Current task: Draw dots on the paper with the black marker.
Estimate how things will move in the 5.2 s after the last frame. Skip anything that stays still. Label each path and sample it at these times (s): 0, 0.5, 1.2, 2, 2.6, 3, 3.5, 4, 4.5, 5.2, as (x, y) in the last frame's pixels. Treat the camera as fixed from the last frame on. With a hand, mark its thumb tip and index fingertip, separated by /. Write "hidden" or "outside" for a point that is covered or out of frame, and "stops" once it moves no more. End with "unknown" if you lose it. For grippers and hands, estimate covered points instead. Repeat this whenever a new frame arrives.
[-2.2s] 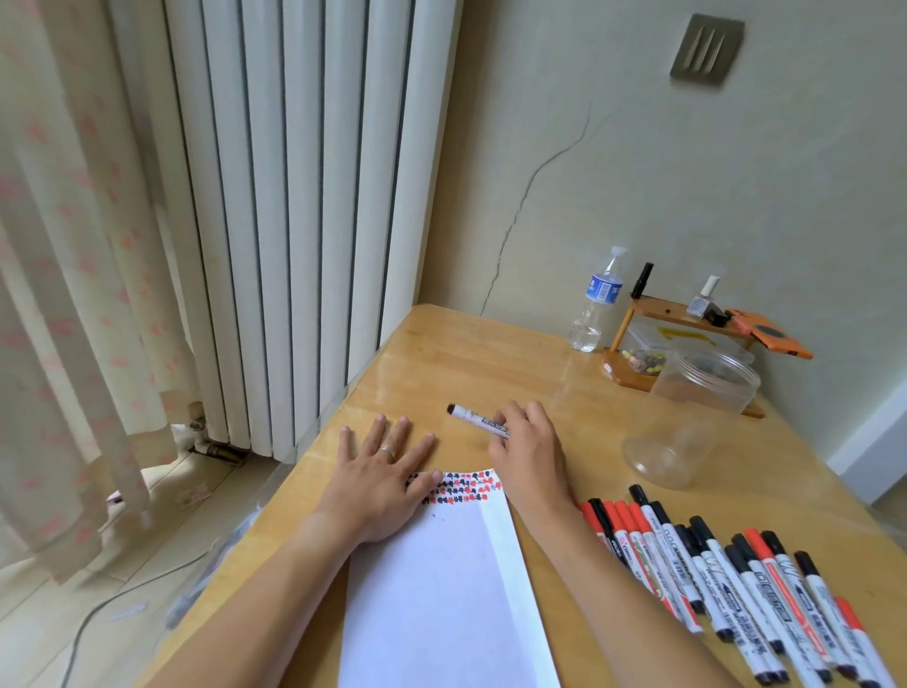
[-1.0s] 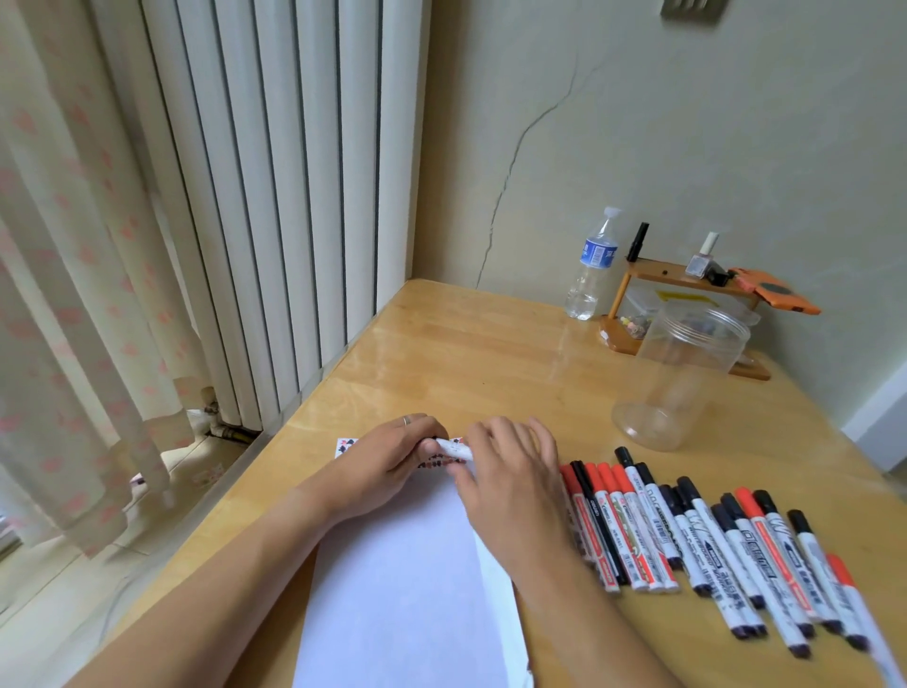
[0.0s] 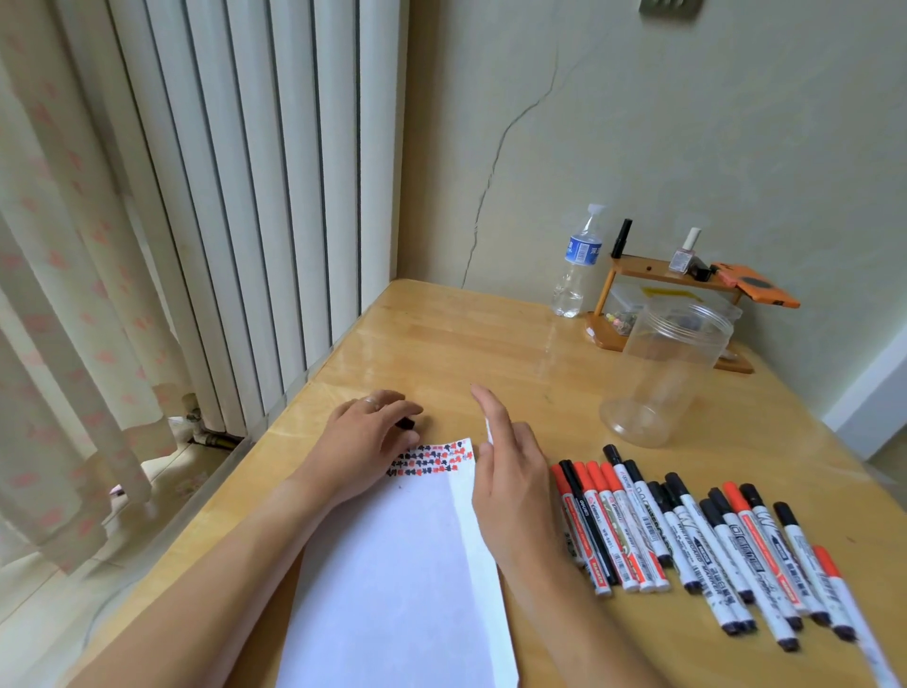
white marker with black ends: (490, 431) (444, 480) (454, 478) (523, 433) (523, 459) (516, 458) (508, 448) stops
white paper with red and black dots: (398, 567) (398, 567) (406, 557) (393, 564) (373, 573) stops
left hand: (420, 429)/(424, 408) (427, 465)/(424, 403) (426, 468)/(424, 439) (451, 490)/(454, 441) (447, 506)/(458, 442) stops
right hand: (484, 441)/(474, 388) (438, 492)/(444, 449) (435, 500)/(458, 450) (505, 418)/(505, 426) (486, 449)/(484, 446) (467, 451)/(485, 468) stops

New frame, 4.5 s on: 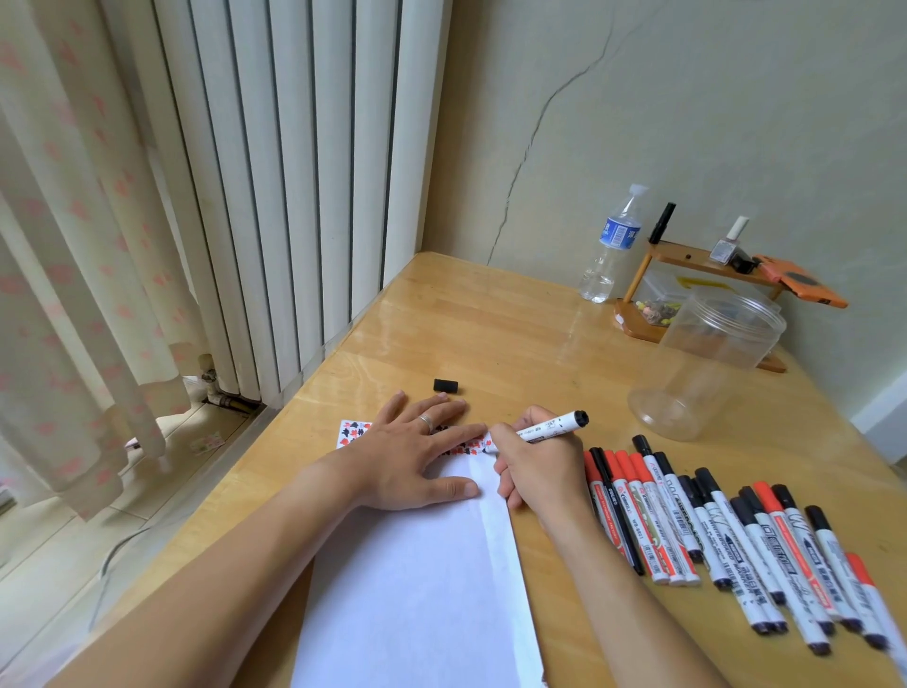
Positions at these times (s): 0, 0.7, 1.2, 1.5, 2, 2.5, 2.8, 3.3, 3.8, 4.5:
white marker with black ends: (541, 430) (540, 430) (542, 432) (539, 432) (550, 431) (530, 441) (533, 431) (512, 427) (477, 441) (481, 452)
black marker cap: (445, 386) (445, 386) (445, 386) (445, 386) (445, 386) (454, 386) (451, 400) (456, 399) (445, 412) (451, 435)
left hand: (476, 482)/(484, 420) (475, 483)/(483, 420) (475, 483)/(484, 420) (477, 483)/(485, 421) (470, 454)/(473, 429) (441, 400)/(452, 361) (437, 404)/(448, 398) (448, 408)/(459, 402) (442, 425)/(456, 422) (454, 441)/(464, 436)
right hand: (499, 432)/(514, 446) (499, 433)/(512, 446) (499, 430)/(511, 444) (500, 434)/(514, 445) (505, 428)/(517, 441) (489, 424)/(500, 431) (493, 415)/(490, 412) (486, 419)/(488, 416) (469, 456)/(478, 441) (469, 450)/(484, 454)

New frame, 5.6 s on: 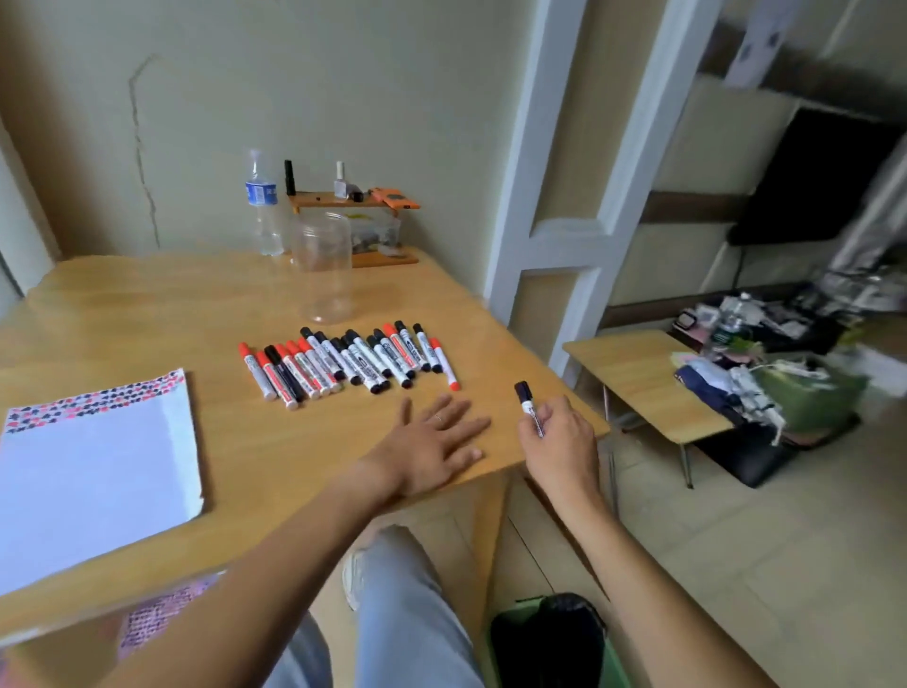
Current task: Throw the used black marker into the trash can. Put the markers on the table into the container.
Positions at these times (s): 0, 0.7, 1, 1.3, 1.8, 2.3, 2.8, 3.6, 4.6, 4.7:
white marker with black ends: (531, 413) (579, 644) hidden hidden hidden hidden hidden hidden hidden hidden
black marker cap: (523, 392) (588, 606) hidden hidden hidden hidden hidden hidden hidden hidden
clear plastic container: (325, 267) (325, 267) (325, 267) (325, 267) (325, 267) (325, 267) (325, 267) (325, 267) (224, 238) (199, 254)
bunch of mostly red markers: (288, 372) (288, 372) (288, 372) (288, 372) (288, 372) (277, 373) (269, 360) (282, 346) stops
left hand: (478, 447)/(488, 415) (468, 456)/(476, 421) (470, 459)/(476, 423) (461, 461)/(474, 432) (290, 387)/(291, 374) (232, 379)/(262, 352) (245, 363)/(261, 353) (226, 357)/(241, 353) (247, 235)/(188, 199) (226, 255)/(158, 213)
right hand: (528, 417)/(538, 421) (578, 629)/(586, 628) (596, 616)/(598, 616) (604, 485)/(598, 476) (366, 358)/(368, 353) (251, 367)/(281, 345) (250, 356)/(285, 332) (283, 367)/(297, 336) stops

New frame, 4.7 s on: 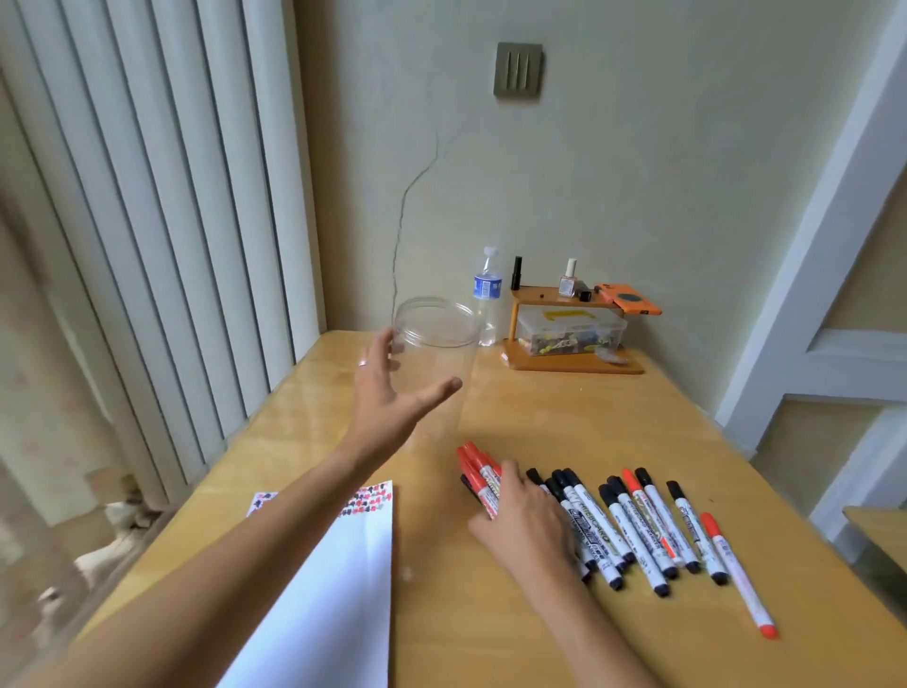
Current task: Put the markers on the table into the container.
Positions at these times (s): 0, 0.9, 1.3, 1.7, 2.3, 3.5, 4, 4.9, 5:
clear plastic container: (432, 373) (425, 445) (427, 452) (428, 454) (425, 444) (442, 438) (487, 453) (451, 457) (451, 455)
bunch of mostly red markers: (486, 487) (478, 307) (426, 366) (421, 367) (424, 401) (436, 466) (478, 479) (455, 478) (456, 479)
bunch of black markers: (591, 526) (591, 526) (591, 526) (591, 526) (591, 526) (561, 507) (571, 517) (570, 411) (561, 373)
left hand: (459, 383)/(407, 330) (448, 466)/(401, 389) (449, 468)/(407, 389) (447, 468)/(407, 393) (448, 470)/(413, 394) (454, 482)/(421, 392) (489, 505)/(467, 402) (474, 475)/(430, 405) (474, 479)/(430, 407)
right hand: (484, 507)/(504, 474) (444, 307)/(471, 285) (405, 378)/(426, 343) (399, 390)/(403, 351) (430, 329)/(439, 335) (527, 493)/(574, 466) (536, 495)/(572, 485) (532, 386)/(555, 386) (522, 338)/(548, 343)

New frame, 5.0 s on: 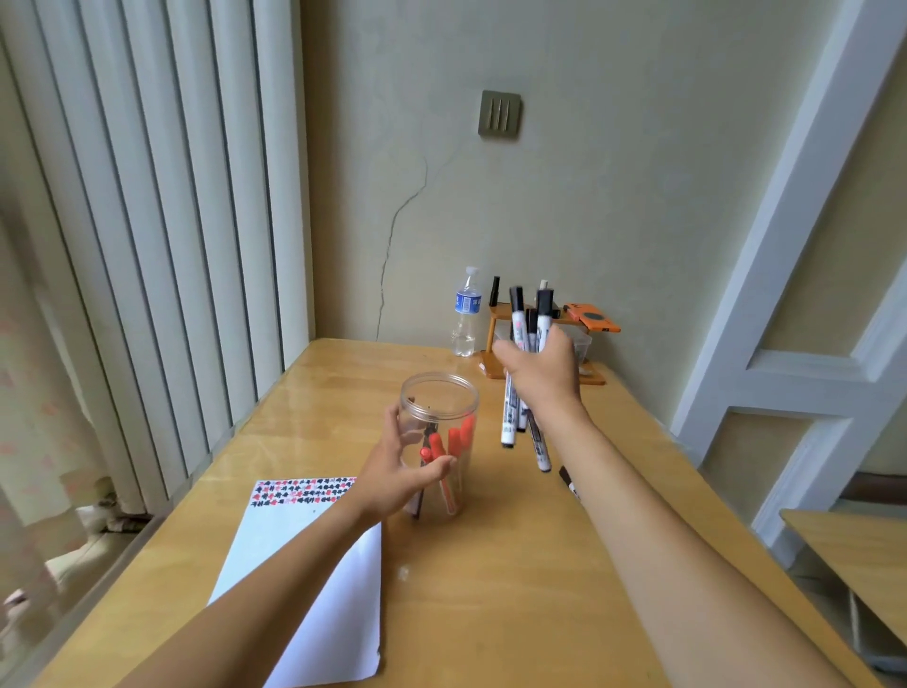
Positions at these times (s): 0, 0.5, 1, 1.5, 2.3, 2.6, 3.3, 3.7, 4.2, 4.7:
clear plastic container: (437, 445) (447, 443) (453, 451) (493, 457) (537, 466) (515, 460) (485, 453) (484, 459) stops
bunch of mostly red markers: (441, 464) (446, 466) (454, 470) (494, 481) (542, 488) (521, 481) (487, 474) stops
bunch of black markers: (527, 372) (489, 317) (453, 380) (491, 441) (531, 466) (509, 460) (483, 451) (484, 455) (484, 460) (484, 465)
bunch of black and red markers: (570, 482) (570, 482) (570, 482) (570, 482) (592, 488) (585, 480) (577, 326) (523, 338) (504, 384) (490, 411)
left hand: (456, 464)/(419, 404) (463, 466)/(434, 395) (468, 464)/(445, 393) (512, 475)/(482, 401) (555, 486)/(524, 420) (533, 480)/(501, 413) (506, 471)/(471, 393) (507, 478)/(482, 399) stops
right hand: (498, 347)/(519, 351) (486, 288)/(491, 288) (438, 350)/(451, 336) (515, 340)/(506, 358) (563, 488)/(602, 484) (572, 493)/(594, 480) (541, 327)/(552, 320) (495, 340)/(509, 328) (479, 347)/(495, 343) (482, 329)/(492, 331)

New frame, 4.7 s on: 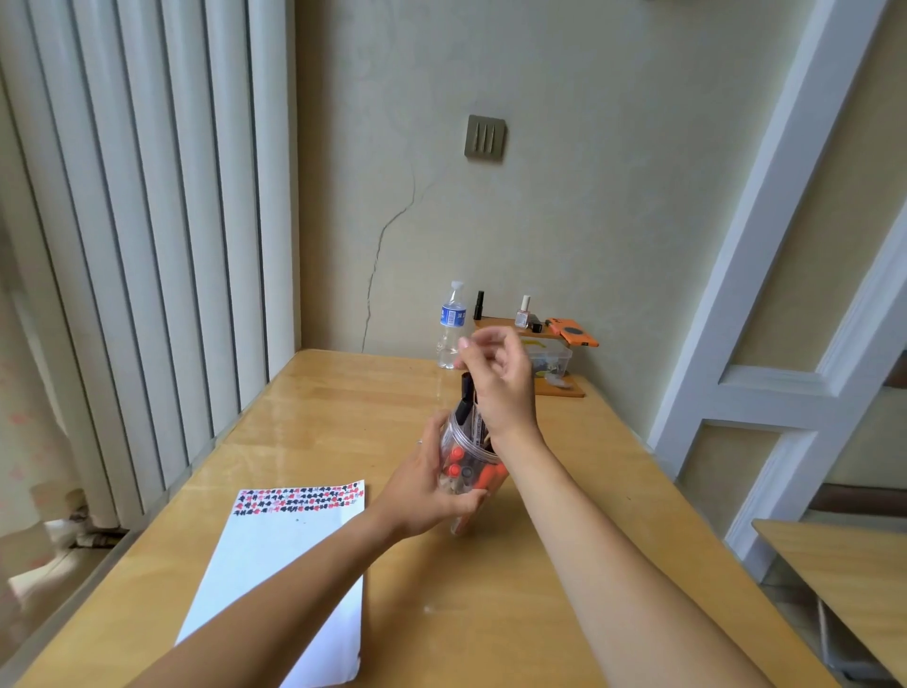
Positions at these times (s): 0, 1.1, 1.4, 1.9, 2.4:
clear plastic container: (466, 471) (449, 468) (453, 464) stops
bunch of black markers: (465, 472) (443, 473) stops
bunch of black and red markers: (471, 420) (447, 452) (458, 439) stops
left hand: (483, 492)/(458, 411) (469, 481)/(444, 421) (464, 483)/(443, 419) (457, 503)/(430, 420) (436, 525)/(423, 449)
right hand: (464, 342)/(474, 344) (440, 412)/(444, 427) (483, 389)/(466, 393) (440, 443)/(478, 380) (437, 530)/(469, 456)

